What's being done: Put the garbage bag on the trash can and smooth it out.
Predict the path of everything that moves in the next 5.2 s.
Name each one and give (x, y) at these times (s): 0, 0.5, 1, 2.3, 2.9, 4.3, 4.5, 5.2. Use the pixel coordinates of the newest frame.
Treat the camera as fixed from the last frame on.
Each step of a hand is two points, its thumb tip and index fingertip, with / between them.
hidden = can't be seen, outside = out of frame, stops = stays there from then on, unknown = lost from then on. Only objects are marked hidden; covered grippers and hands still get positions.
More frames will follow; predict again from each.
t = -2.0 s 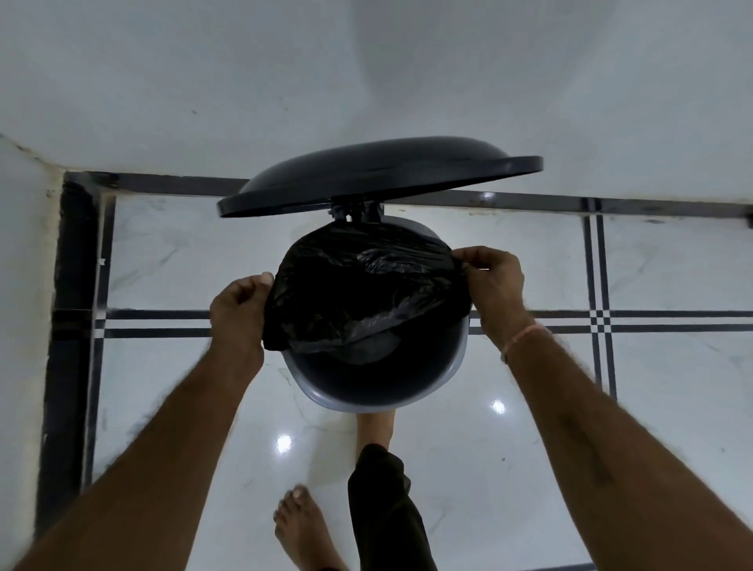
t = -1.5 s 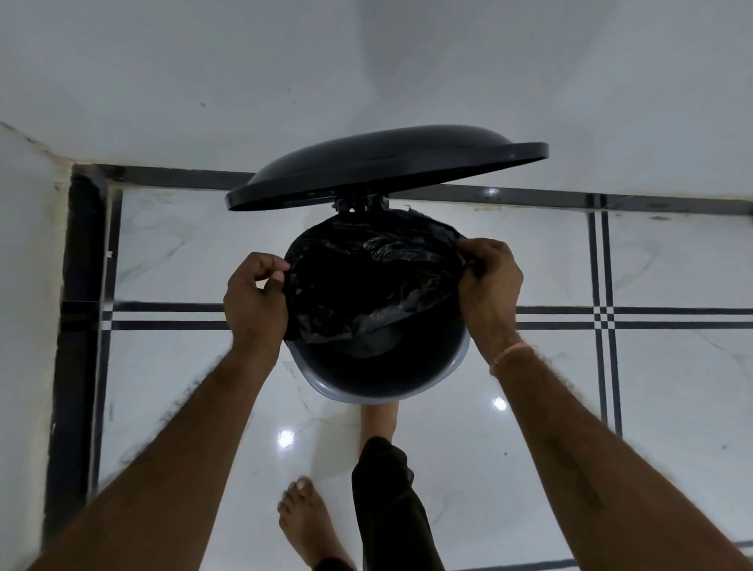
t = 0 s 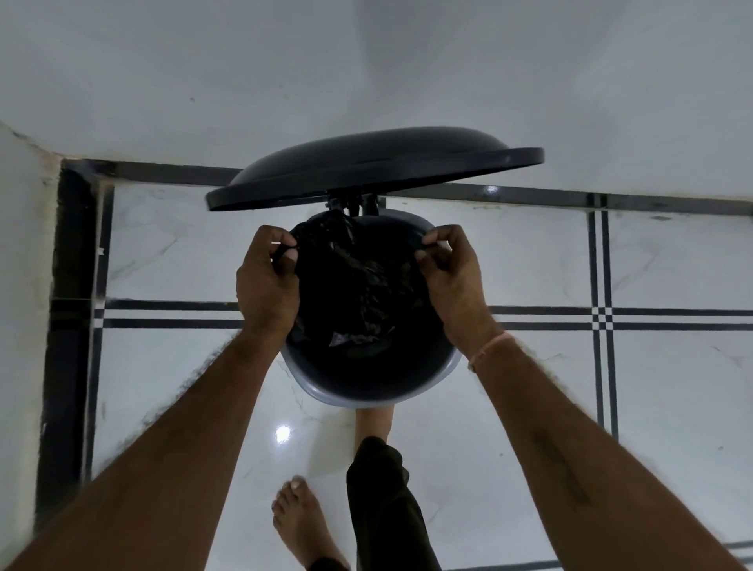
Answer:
black garbage bag: (356, 284) (363, 287) (363, 285) (370, 282) (362, 283) (362, 297) (362, 302) (368, 306)
left hand: (284, 255)/(289, 246) (284, 256)/(290, 248) (284, 256)/(290, 248) (276, 298)/(272, 306) (243, 297)/(259, 313) (248, 337)/(272, 345) (251, 345)/(271, 354) (285, 373)/(290, 360)
right hand: (422, 261)/(419, 250) (410, 258)/(412, 258) (440, 256)/(404, 239) (467, 302)/(467, 317) (462, 313)/(456, 314) (464, 347)/(443, 353) (459, 352)/(433, 353) (453, 383)/(441, 381)

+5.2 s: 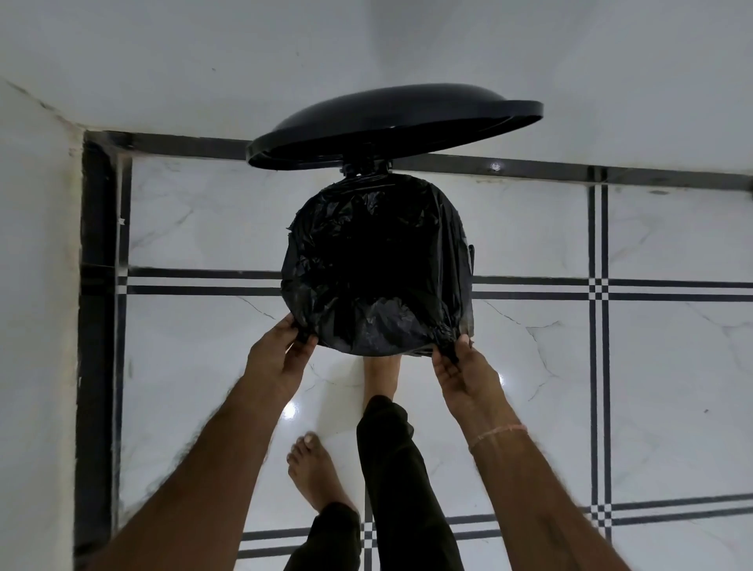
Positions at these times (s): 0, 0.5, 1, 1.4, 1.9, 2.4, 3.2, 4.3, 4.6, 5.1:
left hand: (302, 327)/(307, 315) (295, 286)/(298, 294) (294, 300)/(295, 296) (293, 292)/(295, 295) (291, 286)/(303, 294) (288, 285)/(302, 296) (298, 213)/(303, 235) (293, 190)/(311, 213) (303, 204)/(310, 230) (301, 205)/(292, 246)
right hand: (455, 336)/(445, 335) (475, 288)/(464, 300) (463, 276)/(457, 281) (466, 279)/(467, 275) (461, 259)/(461, 266) (468, 257)/(464, 276) (452, 200)/(449, 216) (442, 180)/(437, 214) (456, 184)/(463, 198) (325, 260)/(314, 275)

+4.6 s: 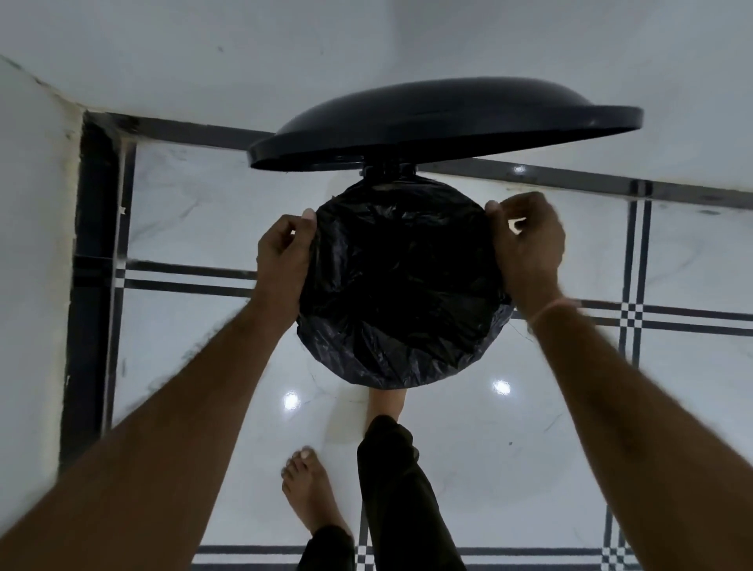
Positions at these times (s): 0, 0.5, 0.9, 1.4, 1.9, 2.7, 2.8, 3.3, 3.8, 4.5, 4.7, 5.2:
left hand: (313, 213)/(319, 242) (310, 213)/(298, 259) (310, 212)/(309, 260) (310, 214)/(295, 261) (311, 214)/(292, 261) (309, 213)/(290, 262) (310, 212)/(293, 264) (309, 211)/(294, 265) (310, 210)/(297, 266) (334, 190)/(333, 199) (337, 183)/(334, 207) (337, 181)/(329, 199)
right hand: (492, 200)/(498, 215) (334, 273)/(321, 288) (337, 242)/(317, 240) (380, 221)/(372, 216) (367, 295)/(375, 305) (399, 226)/(407, 231) (401, 235)/(404, 225) (404, 291)/(417, 281) (398, 306)/(406, 296) (477, 226)/(467, 212) (467, 197)/(462, 219) (474, 198)/(470, 217)

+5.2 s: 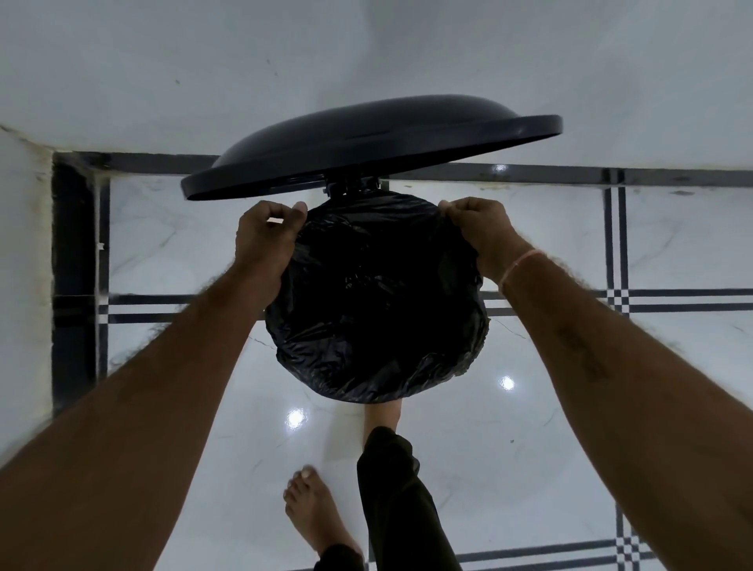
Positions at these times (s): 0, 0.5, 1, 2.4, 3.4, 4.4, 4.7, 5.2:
left hand: (303, 199)/(298, 217) (283, 194)/(299, 228) (282, 232)/(286, 240) (264, 261)/(291, 275) (268, 316)/(284, 316) (302, 368)/(318, 370) (315, 366)/(316, 360) (254, 342)/(294, 345)
right hand: (442, 203)/(440, 221) (446, 211)/(439, 236) (459, 228)/(452, 243) (470, 246)/(443, 266) (476, 301)/(464, 306) (467, 340)/(462, 347) (470, 348)/(468, 358) (503, 312)/(464, 326)

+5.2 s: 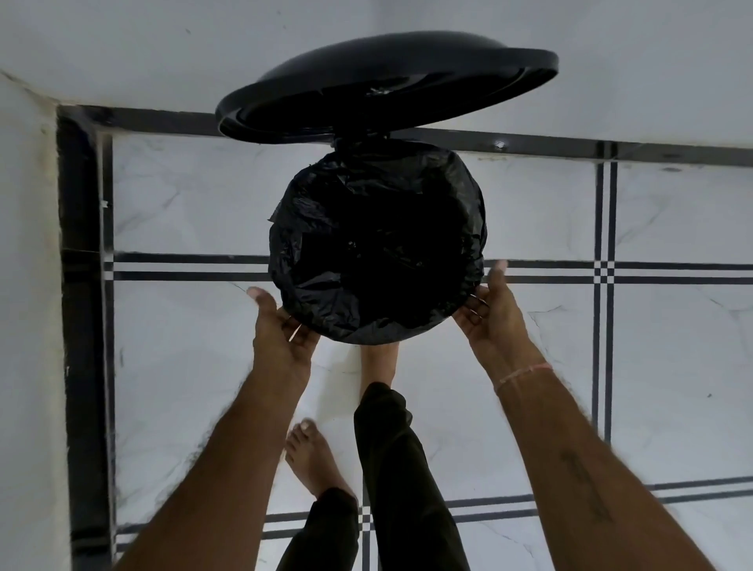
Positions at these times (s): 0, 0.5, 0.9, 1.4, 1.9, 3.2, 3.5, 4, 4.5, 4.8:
left hand: (262, 286)/(299, 292) (280, 277)/(295, 280) (280, 268)/(292, 274) (282, 270)/(300, 276) (266, 267)/(300, 281) (289, 170)/(301, 193) (303, 176)/(304, 187) (277, 190)/(299, 210) (277, 228)/(297, 241) (254, 234)/(280, 251)
right hand: (495, 265)/(459, 280) (470, 274)/(465, 264) (465, 249)/(464, 254) (465, 243)/(457, 252) (468, 241)/(451, 252) (429, 154)/(429, 171) (419, 150)/(419, 163) (445, 163)/(438, 195) (463, 191)/(440, 218) (492, 206)/(476, 232)

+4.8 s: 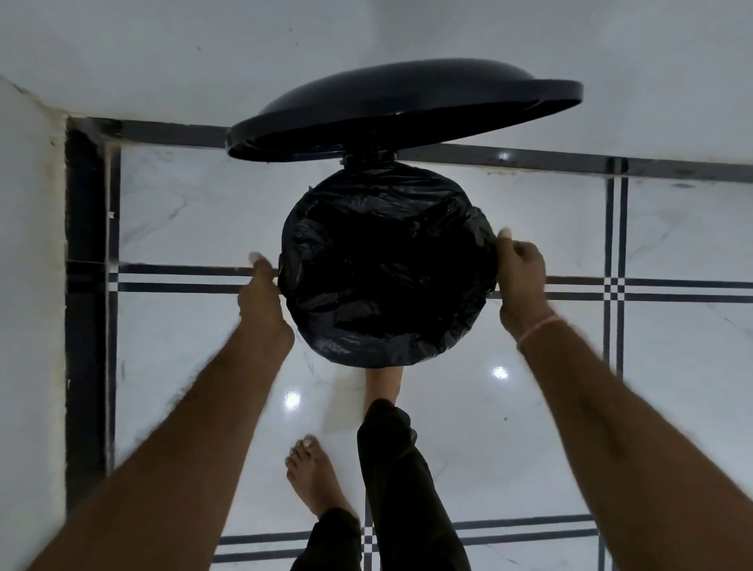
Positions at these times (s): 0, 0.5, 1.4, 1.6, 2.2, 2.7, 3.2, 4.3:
black garbage bag: (386, 265) (385, 266) (384, 267) (384, 267) (385, 268) (386, 268) (402, 276) (402, 276)
black trash can lid: (404, 110) (404, 110) (404, 110) (404, 110) (404, 110) (404, 110) (406, 106) (384, 270)
left hand: (261, 252)/(286, 269) (290, 292)/(313, 297) (305, 335)/(330, 325) (308, 341)/(338, 335) (306, 341)/(337, 333) (292, 321)/(315, 327) (217, 66)/(245, 137) (352, 314)/(286, 281)
right hand: (504, 227)/(487, 253) (479, 267)/(469, 275) (476, 294)/(464, 283) (477, 310)/(465, 294) (470, 310)/(455, 311) (482, 289)/(465, 292) (615, 8)/(556, 48) (432, 319)/(476, 289)

